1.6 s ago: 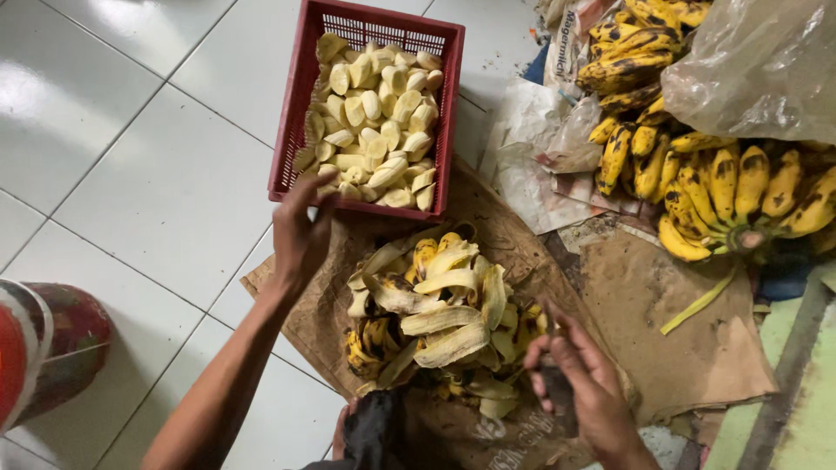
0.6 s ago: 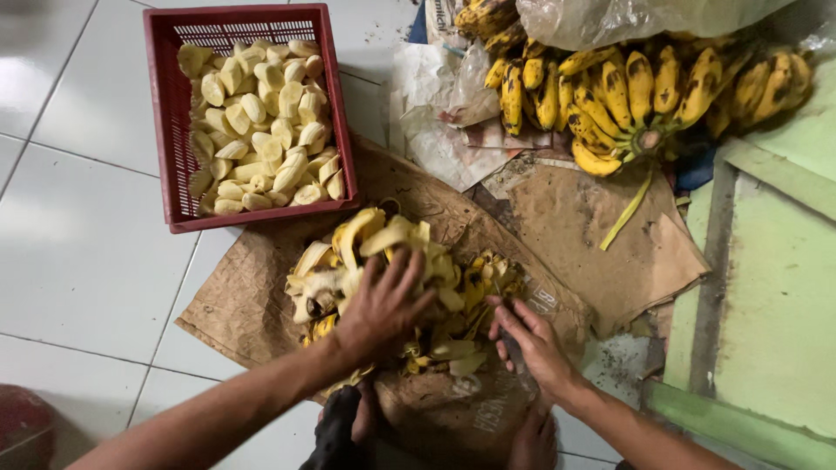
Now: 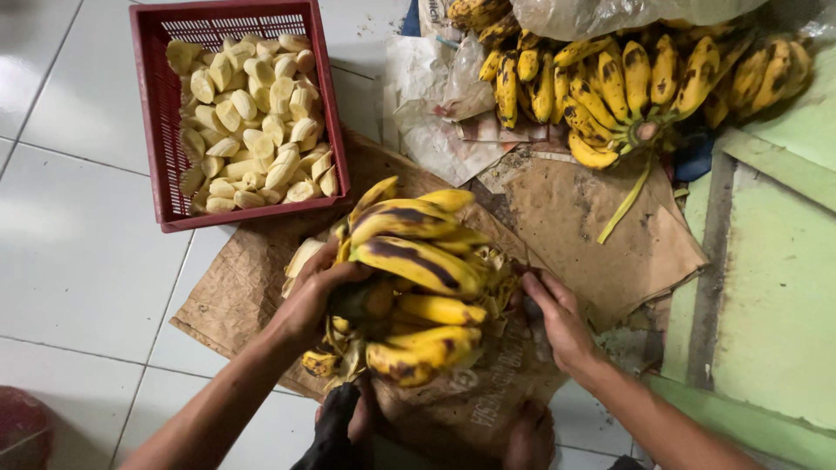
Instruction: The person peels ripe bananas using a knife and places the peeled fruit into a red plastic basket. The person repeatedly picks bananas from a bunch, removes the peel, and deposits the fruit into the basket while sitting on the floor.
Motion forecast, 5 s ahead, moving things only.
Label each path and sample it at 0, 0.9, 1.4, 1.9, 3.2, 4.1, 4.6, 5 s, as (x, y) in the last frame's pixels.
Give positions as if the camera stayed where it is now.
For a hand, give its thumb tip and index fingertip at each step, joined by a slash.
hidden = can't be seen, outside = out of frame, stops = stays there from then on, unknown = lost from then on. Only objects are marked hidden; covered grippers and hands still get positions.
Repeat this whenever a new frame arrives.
small knife with dark handle: (533, 313) (475, 341) (464, 356) (491, 324) (444, 323) (380, 324) (372, 338) (373, 313)
bunch of ripe spotted bananas: (408, 281) (396, 237) stops
ripe banana: hidden (433, 298) (432, 313) (362, 282) (371, 330) (311, 266) (332, 274) (294, 228)
left hand: (363, 273)/(368, 244) (420, 333)/(425, 278) (435, 335)/(431, 296) (377, 296)/(369, 267) (377, 347)/(367, 323) (310, 284)/(322, 255) (328, 290)/(344, 268) (274, 210)/(306, 201)
right hand: (529, 276)/(514, 270) (478, 315)/(459, 292) (462, 341)/(459, 310) (490, 284)/(478, 294) (429, 302)/(411, 310) (373, 297)/(359, 280) (355, 312)/(350, 280) (357, 285)/(360, 247)

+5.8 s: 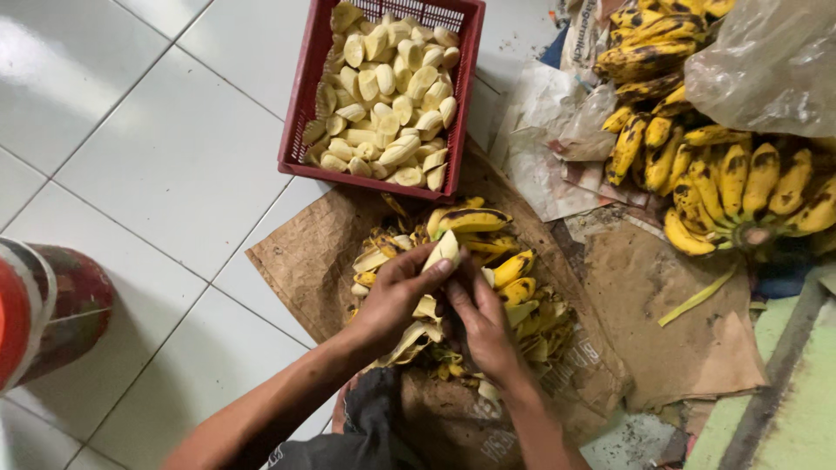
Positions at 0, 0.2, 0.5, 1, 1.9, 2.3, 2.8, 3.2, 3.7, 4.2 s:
small knife with dark handle: (456, 320) (458, 313) (458, 310) (447, 325) (586, 352) (574, 397) (545, 385) (549, 398) (569, 399) (557, 392)
ripe banana: (440, 257) (399, 180) (426, 218) (436, 253) hidden hidden hidden hidden hidden hidden
ripe banana: hidden hidden hidden hidden hidden (532, 278) (549, 330) (537, 341) (525, 345) (513, 354)
left hand: (446, 261)/(460, 247) (390, 157)/(412, 156) (422, 234)/(429, 202) (434, 268)/(442, 242) (387, 193)/(400, 171) (545, 323)/(541, 283) (530, 355)/(548, 312) (517, 365)/(534, 328) (513, 363)/(522, 334) (515, 396)/(507, 323)
right hand: (451, 280)/(447, 248) (458, 283)/(460, 251) (459, 287)/(471, 245) (441, 286)/(453, 243) (596, 319)/(578, 301) (593, 358)/(569, 345) (551, 381)/(552, 342) (567, 372)/(551, 362) (574, 366)/(558, 327) (551, 359)/(522, 331)

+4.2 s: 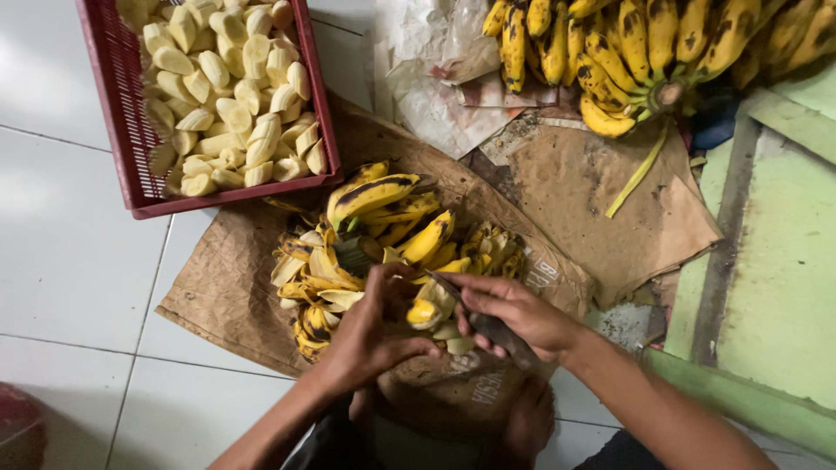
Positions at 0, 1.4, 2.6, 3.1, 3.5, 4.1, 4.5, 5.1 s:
small knife with dark handle: (486, 322) (365, 330) (370, 284) (373, 293) (378, 294) (371, 289) (404, 297) (512, 301)
ripe banana: (428, 305) (312, 258) (319, 198) (332, 234) (254, 158) (331, 217) (232, 137) hidden
left hand: (441, 346)/(415, 278) (307, 274)/(317, 241) (321, 224)/(325, 190) (336, 247)/(344, 224) (245, 155)/(258, 130) (333, 235)/(343, 202) (221, 133)/(264, 139) (453, 264)/(467, 260)
right hand: (470, 295)/(440, 277) (345, 301)/(348, 244) (355, 255)/(369, 199) (352, 256)/(352, 207) (358, 255)/(365, 212) (346, 254)/(357, 196) (387, 262)/(382, 224) (515, 256)/(497, 248)

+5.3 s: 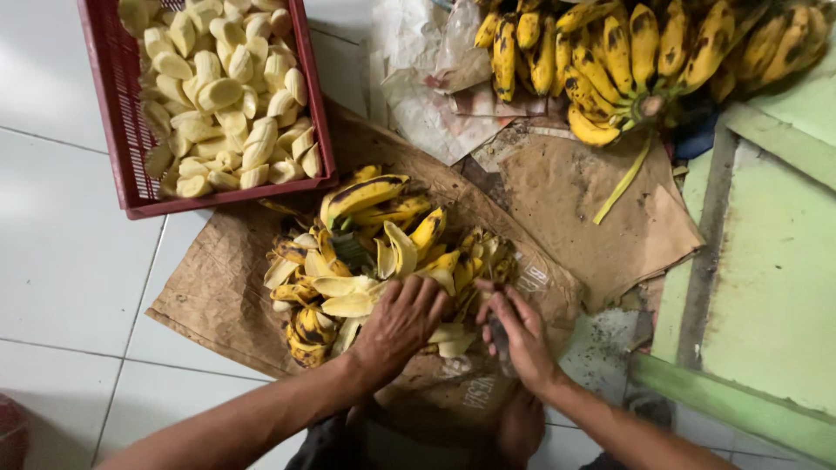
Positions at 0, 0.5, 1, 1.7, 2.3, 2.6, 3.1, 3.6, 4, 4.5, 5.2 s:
small knife with dark handle: (499, 333) (446, 347) (449, 354) (444, 343) (449, 299) (437, 331) (401, 304) (346, 313) (341, 300) (376, 339) (365, 325)
ripe banana: (438, 278) (427, 303) (414, 314) (388, 316) (361, 326) (354, 324) (261, 275) (297, 263) (311, 276) (314, 266) (315, 252)
left hand: (413, 323)/(434, 297) (421, 329)/(416, 292) (420, 333)/(410, 307) (395, 338)/(378, 303) (372, 340)/(361, 312) (359, 332)/(350, 307) (273, 301)/(291, 256) (298, 283)/(303, 247) (316, 299)/(317, 261) (315, 286)/(323, 254) (308, 264)/(321, 250)
right hand: (499, 299)/(480, 285) (446, 344)/(444, 304) (458, 318)/(439, 324) (428, 325)/(401, 294) (440, 269)/(427, 241) (418, 312)/(402, 310) (401, 277)/(370, 256) (337, 308)/(333, 251) (340, 294)/(324, 247) (359, 308)/(367, 253) (346, 300)/(354, 254)

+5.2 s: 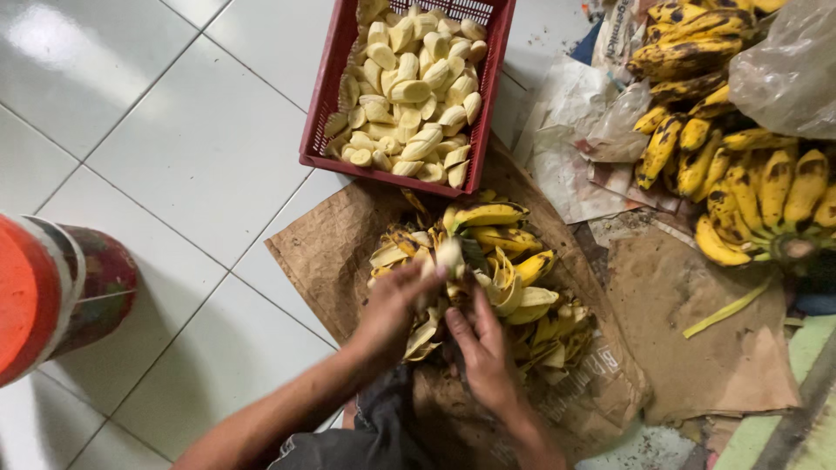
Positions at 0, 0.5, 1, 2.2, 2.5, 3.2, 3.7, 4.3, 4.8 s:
small knife with dark handle: (458, 342) (474, 347) (462, 339) (459, 333) (477, 357) (562, 380) (547, 393) (555, 408) (554, 391)
ripe banana: (447, 258) (446, 251) (446, 279) (434, 249) hidden hidden hidden hidden hidden
ripe banana: hidden hidden hidden hidden hidden hidden (553, 339) (533, 348) (510, 344)
left hand: (442, 267)/(448, 258) (445, 269)/(457, 243) (451, 285)/(461, 270) (433, 260)/(439, 243) (347, 144)/(338, 129) (546, 340)/(548, 311) (534, 356)/(554, 321) (528, 368)/(537, 332) (506, 363)/(511, 332)
right hand: (454, 312)/(470, 273) (474, 313)/(488, 266) (456, 305)/(463, 259) (447, 303)/(466, 258) (477, 323)/(477, 281) (568, 371)/(581, 354) (555, 378)/(552, 349) (576, 379)/(552, 371) (547, 388)/(531, 337)

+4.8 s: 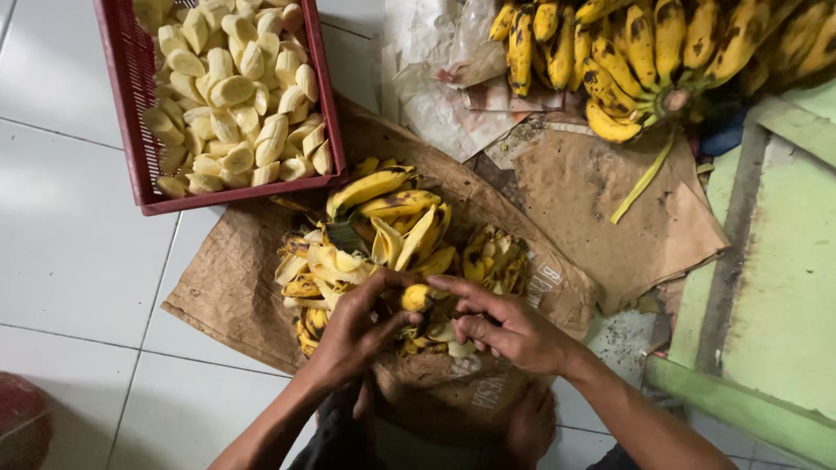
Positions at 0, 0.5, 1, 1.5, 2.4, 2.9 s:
small knife with dark handle: (473, 324) (474, 312) (458, 318) (401, 314) (371, 324) (375, 309)
ripe banana: (417, 298) (410, 292) (392, 309) (314, 254) (326, 265) (278, 187)
left hand: (417, 317)/(415, 286) (415, 327)/(413, 310) (386, 336)/(375, 297) (295, 270)/(314, 233) (333, 280)/(343, 255) (266, 183)/(277, 156)
right hand: (463, 325)/(439, 282) (456, 272)/(439, 245) (457, 290)/(427, 297) (400, 277)/(382, 242) (350, 293)/(348, 253) (352, 265)/(358, 216)

